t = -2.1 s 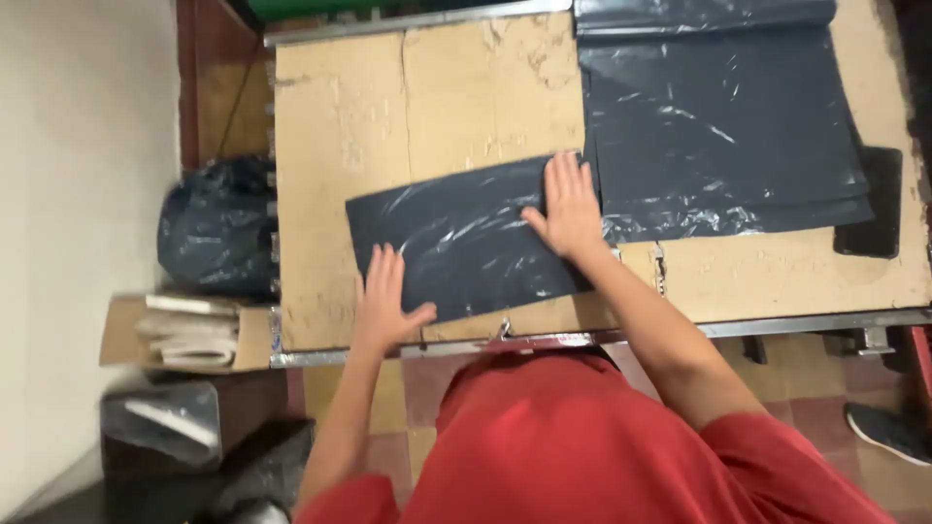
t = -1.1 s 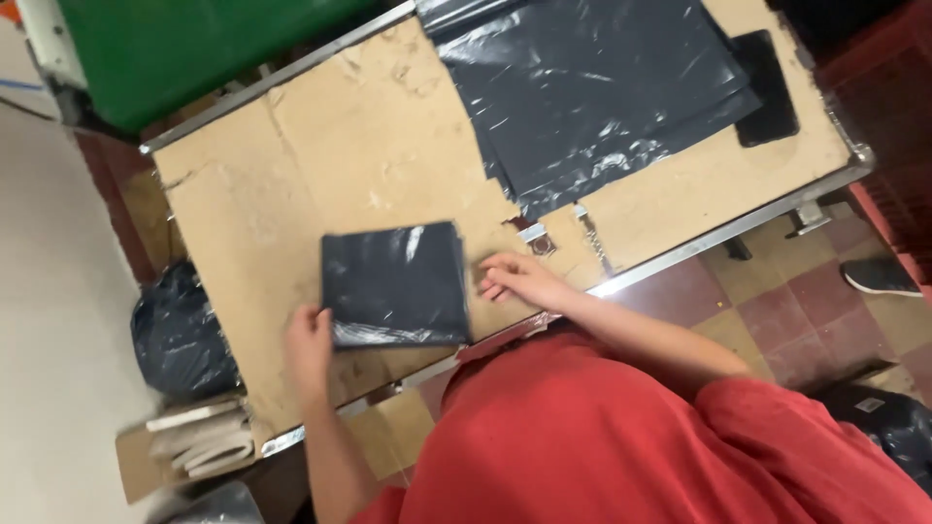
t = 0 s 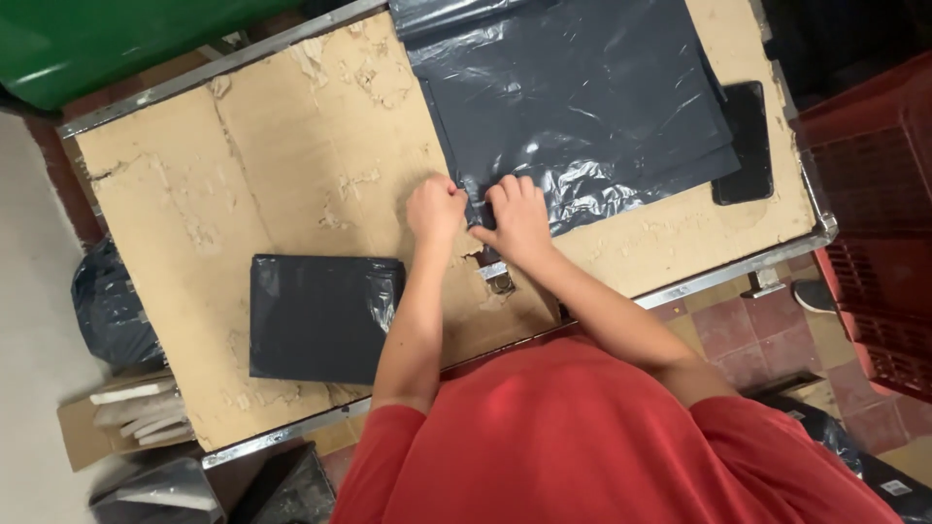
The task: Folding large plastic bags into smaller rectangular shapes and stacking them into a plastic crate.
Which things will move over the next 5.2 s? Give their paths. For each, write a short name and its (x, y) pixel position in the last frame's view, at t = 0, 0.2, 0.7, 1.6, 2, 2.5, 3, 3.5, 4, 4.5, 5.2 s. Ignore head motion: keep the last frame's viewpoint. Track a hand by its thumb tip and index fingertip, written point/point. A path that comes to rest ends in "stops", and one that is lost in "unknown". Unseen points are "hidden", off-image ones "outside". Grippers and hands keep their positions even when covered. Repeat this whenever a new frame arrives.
black plastic bag: (568, 102) (565, 101) (567, 99) (577, 92) (617, 265) (533, 111) (544, 85) (556, 72) (570, 153) (582, 158) (586, 173)
left hand: (458, 194)/(457, 200) (460, 193)/(459, 196) (488, 215)/(484, 212) (579, 249)/(621, 263) (601, 445)/(620, 438) (426, 32)/(399, 43) (538, 87)/(519, 34) (511, 77)/(514, 59) (409, 170)/(419, 169) (443, 231)/(451, 215) (495, 277)/(480, 280)
right hand: (473, 233)/(491, 202) (489, 206)/(497, 205) (493, 199)/(495, 198) (595, 250)/(577, 231) (768, 205)/(762, 189) (631, 42)/(647, 33) (614, 19)/(652, 2) outside (688, 130)/(676, 116) (692, 159)/(684, 138) (614, 242)/(609, 215)

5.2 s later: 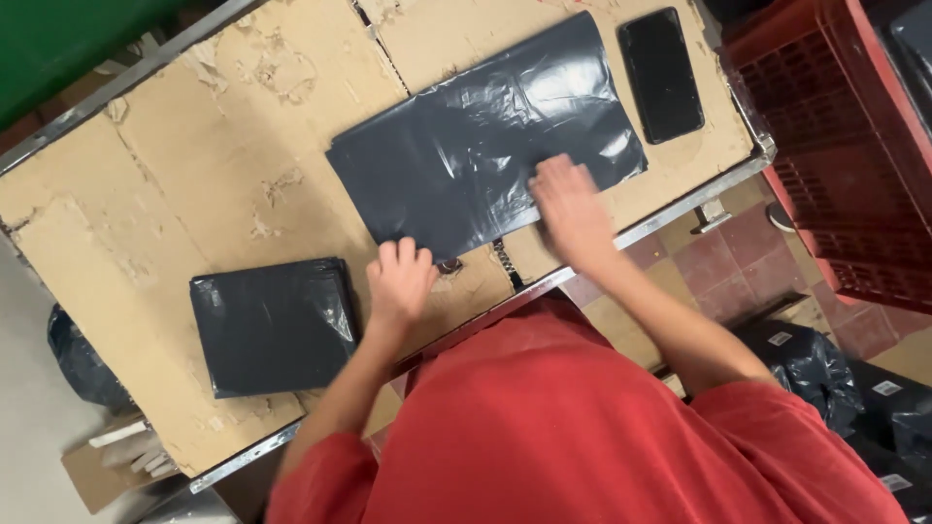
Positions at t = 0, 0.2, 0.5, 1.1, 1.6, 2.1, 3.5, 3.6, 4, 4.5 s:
black plastic bag: (488, 143) (495, 148) (528, 199) (553, 158) (471, 218) (275, 315) outside outside outside outside
left hand: (433, 263)/(420, 269) (459, 273)/(449, 280) (506, 184)/(502, 212) (489, 145)/(462, 136) (370, 312)/(348, 318) (201, 336)/(194, 354) outside outside outside outside
right hand: (545, 206)/(532, 180) (500, 260)/(474, 218) (557, 274)/(533, 259) (587, 207)/(585, 212) (475, 238)/(476, 206) (325, 318)/(324, 297) outside outside outside outside

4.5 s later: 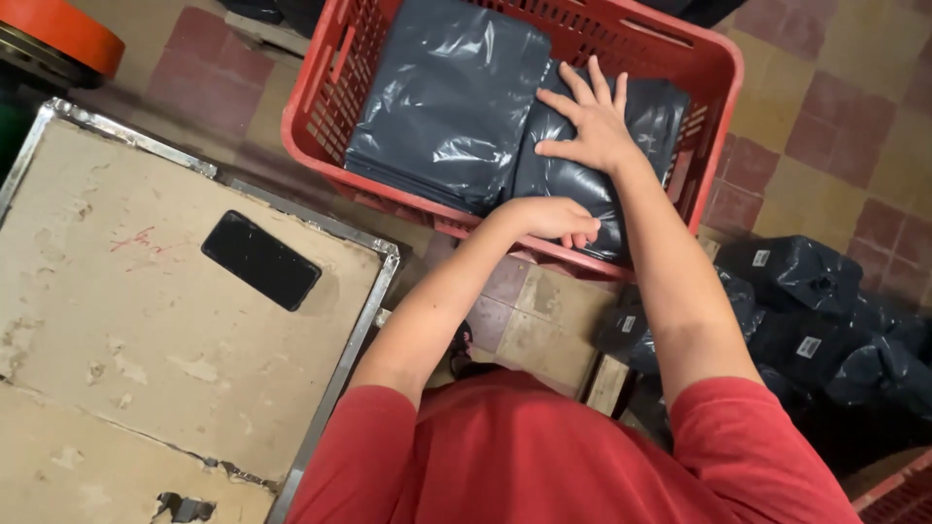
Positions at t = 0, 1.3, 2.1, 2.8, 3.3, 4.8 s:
black plastic bag: hidden hidden hidden outside outside (94, 306)
left hand: (599, 223)/(591, 245) outside outside outside outside outside
right hand: (536, 151)/(537, 93) (143, 472)/(132, 431) (113, 459)/(126, 429) outside outside (34, 523)/(48, 499)

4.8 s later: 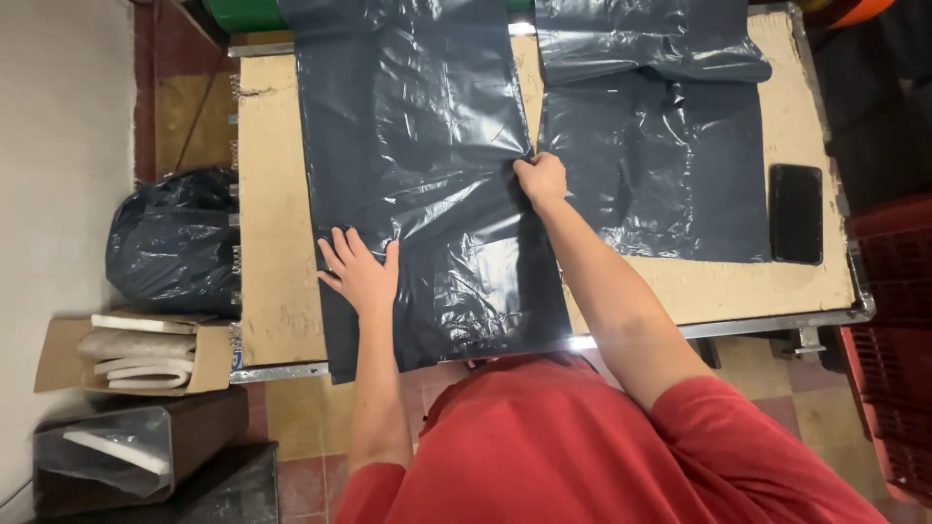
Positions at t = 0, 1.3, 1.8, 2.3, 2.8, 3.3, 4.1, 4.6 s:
black plastic bag: (430, 182) (429, 204) (451, 255) (445, 177) (448, 155) (442, 148) (467, 236) (458, 245)
left hand: (394, 245)/(352, 234) (346, 362)/(350, 344) (253, 445)/(249, 451) (342, 189)/(335, 202) (440, 178)/(416, 139) (461, 179)/(461, 155) (345, 218)/(346, 219) (451, 234)/(416, 200)
right hand: (520, 170)/(528, 167) (521, 191)/(533, 149) (666, 312)/(650, 304) (510, 117)/(519, 107) (515, 128)/(533, 97) (478, 70)/(494, 57) (571, 213)/(561, 220) (462, 220)/(468, 172)

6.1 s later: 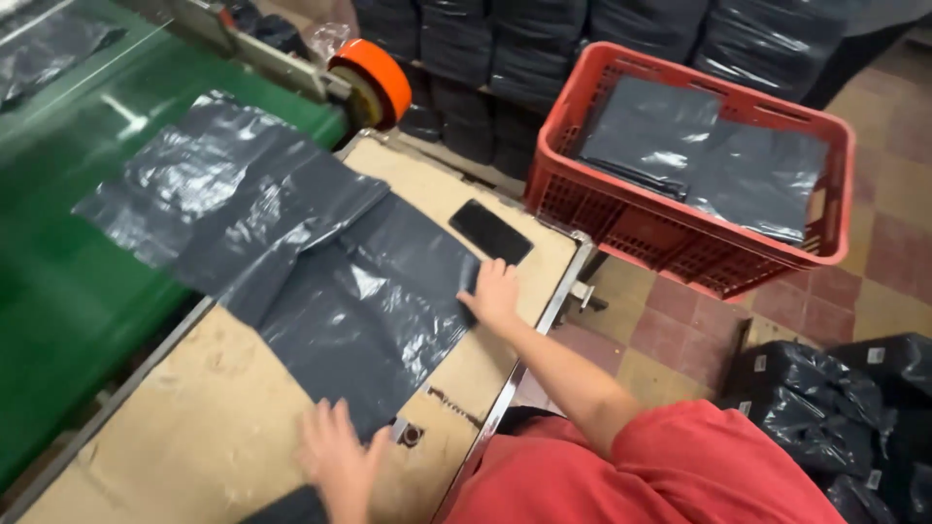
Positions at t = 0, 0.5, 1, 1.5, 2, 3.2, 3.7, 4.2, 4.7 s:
black plastic bag: (299, 255) (281, 235) (297, 248) (325, 264) (321, 273) (375, 337) (371, 327) (360, 332) (407, 367)
left hand: (377, 436)/(328, 414) (394, 401)/(356, 378) (343, 360)/(328, 360) (341, 336)/(332, 334) (359, 360)/(350, 351) (218, 342)/(222, 359) (286, 347)/(237, 342) (352, 322)/(354, 319) (271, 415)/(307, 398)
right hand: (458, 293)/(486, 272) (428, 247)/(421, 222) (451, 225)/(446, 217) (423, 308)/(428, 308) (388, 371)/(399, 374) (411, 239)/(396, 226) (371, 236)/(380, 211) (334, 229)/(334, 224) (478, 308)/(477, 309)

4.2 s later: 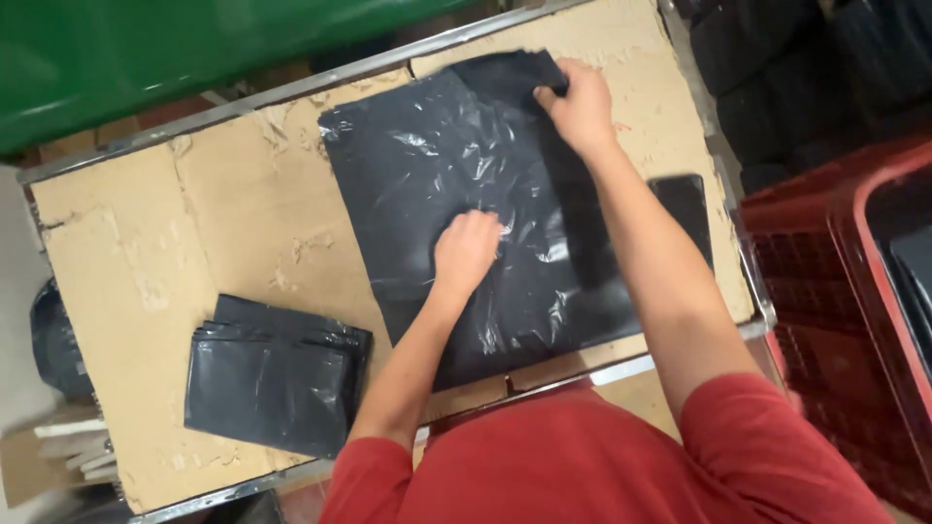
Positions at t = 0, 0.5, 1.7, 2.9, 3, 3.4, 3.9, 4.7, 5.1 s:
black plastic bag: (277, 378) (277, 378) (277, 378) (268, 389) (309, 361) (316, 345) hidden hidden hidden
black plastic bag: (481, 221) (499, 298) (551, 327) (531, 298) (532, 315) (510, 358) (262, 373) (374, 409) (868, 428)
left hand: (485, 217)/(489, 214) (355, 245)/(394, 250) (547, 338)/(533, 351) (310, 358)/(281, 346) (204, 378)/(177, 376) (205, 370)/(200, 371) (157, 395)/(186, 367) (320, 387)/(322, 377) (850, 403)/(854, 337)
right hand: (543, 93)/(549, 87) (614, 304)/(613, 305) (536, 405)/(531, 390) (581, 303)/(596, 282) (576, 313)/(578, 308) (547, 345)/(551, 336) (294, 389)/(312, 368) (419, 421)/(419, 356) (895, 456)/(888, 450)

